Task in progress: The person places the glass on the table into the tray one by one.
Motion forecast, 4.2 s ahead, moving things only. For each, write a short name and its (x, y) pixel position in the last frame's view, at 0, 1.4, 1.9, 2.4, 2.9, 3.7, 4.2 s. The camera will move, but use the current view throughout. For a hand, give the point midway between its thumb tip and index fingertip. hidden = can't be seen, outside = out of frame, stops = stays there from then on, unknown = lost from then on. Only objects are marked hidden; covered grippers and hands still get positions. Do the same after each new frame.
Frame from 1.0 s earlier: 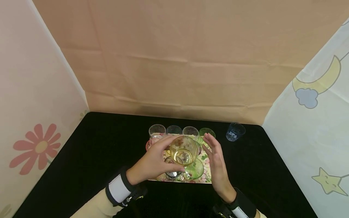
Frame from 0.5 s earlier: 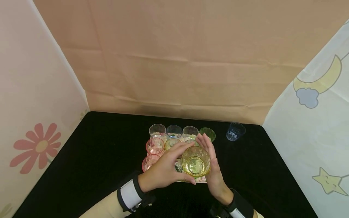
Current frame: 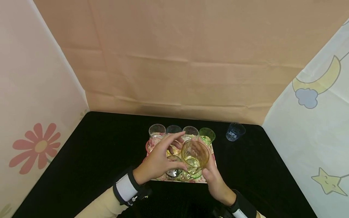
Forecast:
yellow glass: (194, 157) (221, 163) (216, 161) (211, 160) (210, 157) (208, 152) (209, 152)
left hand: (190, 152) (141, 160) (147, 167) stops
right hand: (204, 151) (227, 163) (221, 161) (215, 161) (214, 158) (212, 154) (212, 153)

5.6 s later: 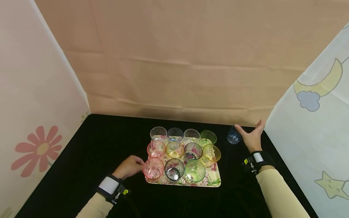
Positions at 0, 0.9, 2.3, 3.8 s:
blue glass: (235, 135) (235, 135) (238, 140) (218, 174)
right hand: (255, 122) (243, 133) (244, 142) (221, 178)

